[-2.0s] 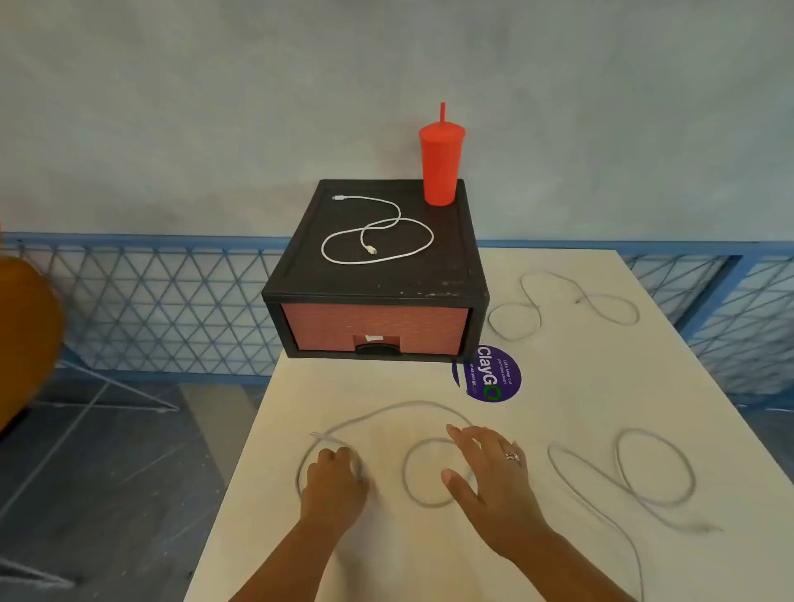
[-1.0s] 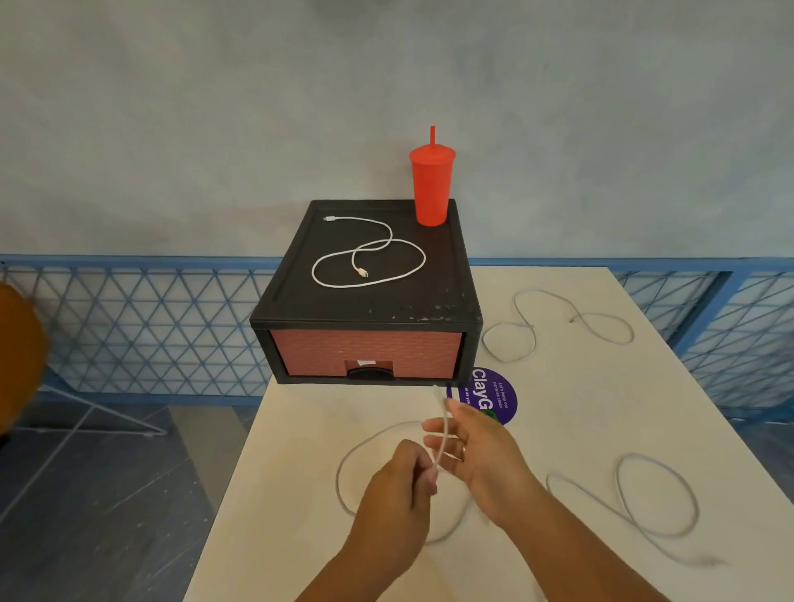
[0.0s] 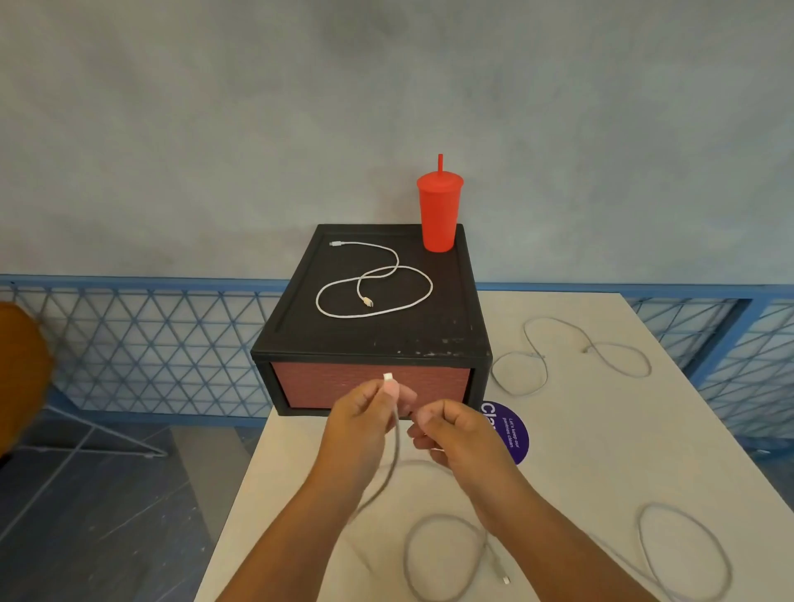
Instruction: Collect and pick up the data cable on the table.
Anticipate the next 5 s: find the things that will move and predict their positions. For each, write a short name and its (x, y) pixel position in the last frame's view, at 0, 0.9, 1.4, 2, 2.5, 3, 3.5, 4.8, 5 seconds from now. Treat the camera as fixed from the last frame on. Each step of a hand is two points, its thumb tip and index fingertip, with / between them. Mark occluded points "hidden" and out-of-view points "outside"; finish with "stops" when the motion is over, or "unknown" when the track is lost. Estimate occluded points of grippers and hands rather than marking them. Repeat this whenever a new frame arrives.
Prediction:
light grey data cable: (416, 509) (386, 391) (386, 389) (415, 409) (445, 505) outside (419, 591) outside outside
white data cable: (375, 283) (375, 283) (374, 280) (361, 286) (356, 310) (356, 390) (362, 440) (377, 431) (374, 429)
light grey data cable: (670, 552) (670, 552) (670, 552) (670, 552) (670, 552) (670, 552) (670, 552) outside outside
left hand: (390, 380)/(419, 398) (334, 298)/(351, 308) (335, 305)/(351, 314) (354, 317)/(362, 331) (416, 346)/(437, 332) (497, 441)/(519, 392) (554, 534)/(561, 514) (500, 511)/(532, 541) (505, 510)/(541, 535)
right hand: (417, 408)/(408, 422) (371, 306)/(369, 298) (377, 315)/(372, 311) (412, 300)/(407, 296) (414, 362)/(414, 363) (474, 444)/(479, 448) (527, 511)/(538, 529) (534, 593)/(536, 601) (529, 543)/(539, 551)

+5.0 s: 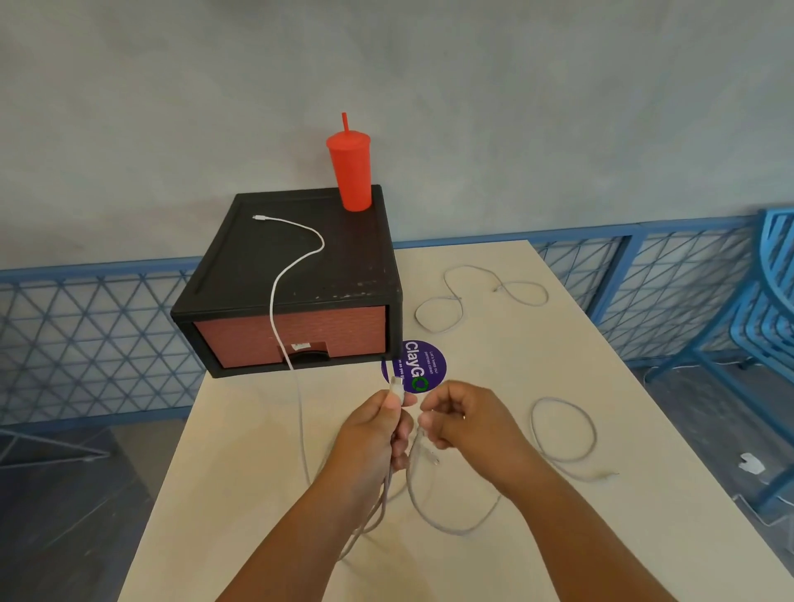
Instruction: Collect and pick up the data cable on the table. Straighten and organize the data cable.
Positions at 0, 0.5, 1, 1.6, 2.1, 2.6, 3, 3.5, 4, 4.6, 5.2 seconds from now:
light grey data cable: (378, 509) (385, 498) (397, 479) (433, 397) (429, 328) (424, 311) (420, 311) (421, 329) hidden hidden hidden
white data cable: (285, 351) (285, 345) (293, 337) (318, 293) (315, 258) (312, 255) (313, 253) (313, 255) (290, 280) hidden hidden
light grey data cable: (527, 465) (528, 451) (528, 441) (515, 384) (497, 316) (480, 308) (486, 307) (484, 318) hidden hidden hidden
light grey data cable: (480, 293) (480, 293) (480, 293) (480, 293) (480, 293) (485, 284) (490, 268) (504, 245) (521, 255) hidden hidden
bundle of data cables: hidden hidden hidden hidden hidden hidden hidden hidden (436, 333) (395, 331) (391, 308)
left hand: (396, 393)/(422, 406) (403, 385)/(427, 400) (411, 360)/(428, 399) (450, 289)/(461, 308) (442, 250)/(447, 259) (436, 249)/(441, 259) (433, 247)/(437, 257) (433, 246)/(436, 251) (446, 265)/(461, 264) (300, 196)/(317, 223) (113, 201)/(127, 235)
right hand: (416, 416)/(419, 415) (402, 382)/(408, 381) (413, 364)/(404, 362) (454, 279)/(443, 281) (453, 282)/(445, 284) (451, 301)/(446, 302) (445, 283)/(440, 284) (458, 257)/(456, 247) (432, 288)/(438, 287) (381, 350)/(395, 368) (493, 322)/(511, 334)

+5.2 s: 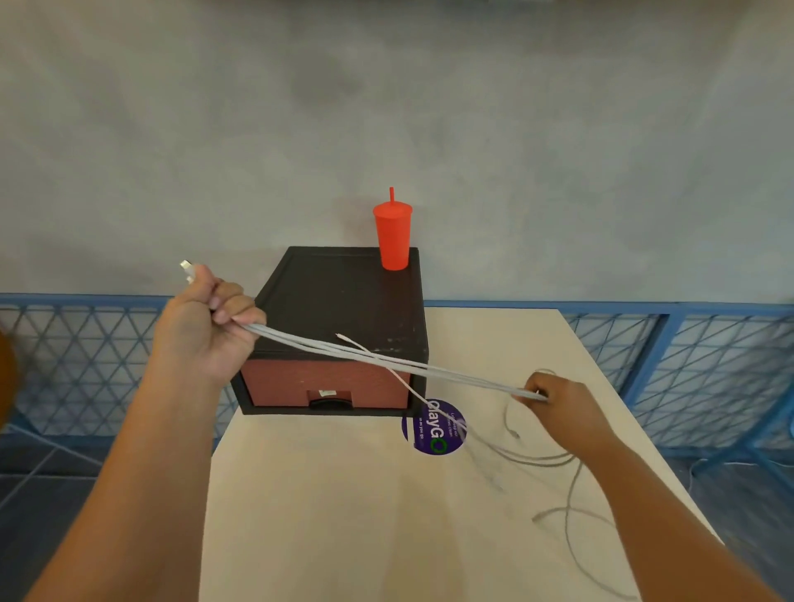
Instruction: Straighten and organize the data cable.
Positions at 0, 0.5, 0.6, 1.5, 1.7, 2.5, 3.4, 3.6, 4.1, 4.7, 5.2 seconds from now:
bundle of data cables: (416, 369) (434, 340) (438, 346) (437, 421) (436, 423) (427, 474) (429, 491) (408, 519) (415, 524) (425, 521) (437, 519)
left hand: (201, 260)/(208, 288) (180, 290)/(185, 307) (168, 300)/(173, 316) (133, 383)/(131, 397) (146, 385)/(145, 402) (182, 407)/(186, 420) (179, 456)/(180, 472) (158, 475)/(146, 489) (164, 497)/(165, 496) (161, 523)/(140, 543) (382, 516)/(377, 500)
right hand: (514, 392)/(530, 407) (582, 338)/(597, 356) (601, 335)/(617, 356) (657, 420)/(663, 431) (677, 420)/(670, 432) (593, 520)/(572, 490) (277, 513)/(293, 518) (360, 522)/(376, 522) (478, 527)/(489, 530) (506, 523)/(517, 530) (505, 522)/(514, 526)

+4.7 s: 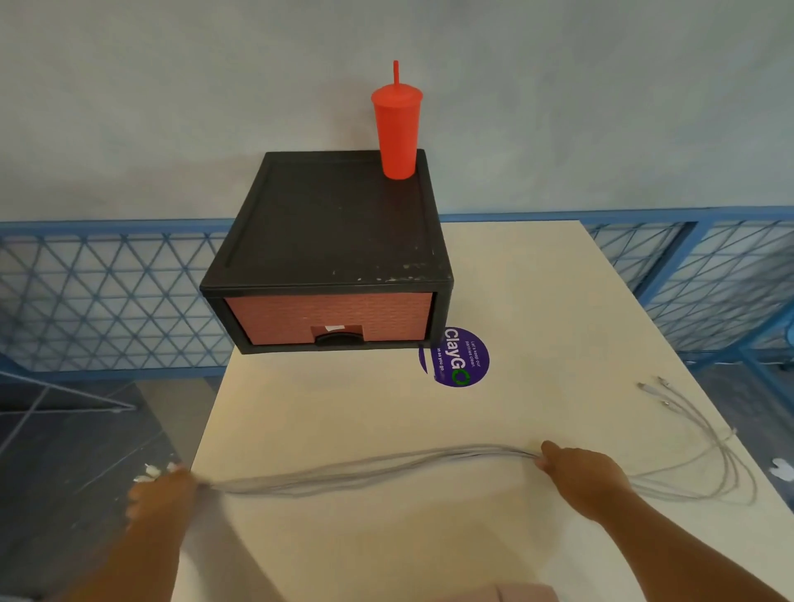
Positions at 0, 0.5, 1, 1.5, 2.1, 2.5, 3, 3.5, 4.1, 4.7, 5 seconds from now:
bundle of data cables: (453, 454) (466, 452) (469, 456) (484, 446) (475, 365) (474, 360) (477, 361) (478, 360) (485, 379) (477, 406) (452, 397)
left hand: (172, 473)/(154, 491) (410, 453)/(401, 436) (527, 451)/(531, 438) (521, 420)/(518, 419) (440, 361)/(433, 372) (450, 359)/(439, 367) (461, 354)/(443, 371) (461, 353)/(448, 376) (490, 371)/(471, 380) (468, 415)/(466, 402) (370, 419)/(368, 417)
right hand: (538, 452)/(546, 456) (537, 452)/(544, 452) (544, 454)/(542, 451) (561, 430)/(567, 435) (634, 396)/(646, 409) (665, 381)/(673, 402) (681, 395)/(700, 407) (688, 399)/(701, 417) (573, 384)/(567, 351) (521, 401)/(504, 397) (520, 395)/(506, 390)

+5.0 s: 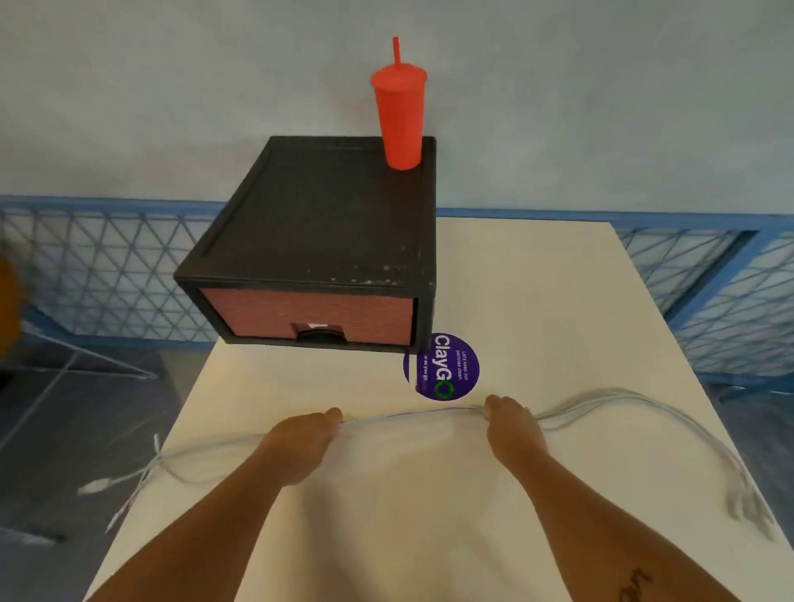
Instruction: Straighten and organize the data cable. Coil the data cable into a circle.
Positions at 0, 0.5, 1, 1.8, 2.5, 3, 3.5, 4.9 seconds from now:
bundle of data cables: (428, 412) (409, 411) (408, 397) (426, 431) (303, 412) (342, 377) (325, 441) (398, 373)
left hand: (336, 426)/(336, 424) (195, 444)/(188, 452) (172, 383)/(160, 416) (253, 332)/(265, 365) (186, 192)/(221, 213) (353, 337)/(349, 370) (346, 360)/(328, 434) (328, 374)/(336, 399)
right hand: (504, 417)/(491, 409) (499, 415)/(494, 414) (503, 424)/(490, 423) (304, 352)/(306, 286) (271, 379)/(278, 406) (331, 401)/(324, 388) (318, 359)/(321, 353) (412, 328)/(429, 330)

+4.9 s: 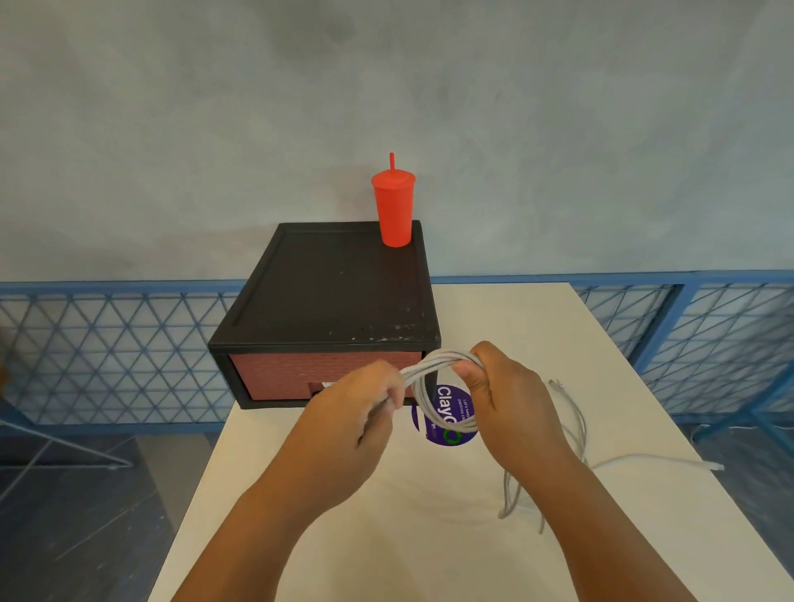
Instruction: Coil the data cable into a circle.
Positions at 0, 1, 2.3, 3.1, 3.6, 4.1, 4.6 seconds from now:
bundle of data cables: (447, 395) (442, 394) (412, 415) (413, 399) (425, 387) (415, 392) (430, 393)
left hand: (394, 400)/(410, 413) (387, 364)/(376, 393) (392, 355)/(397, 386) (369, 354)/(432, 362) (399, 353)/(447, 350) (378, 350)/(424, 350) (397, 363)/(443, 361)
right hand: (452, 361)/(462, 363) (446, 348)/(441, 377) (426, 371)/(420, 410) (423, 375)/(408, 371) (429, 368)/(432, 367) (419, 372)/(423, 373) (442, 379)/(443, 358)

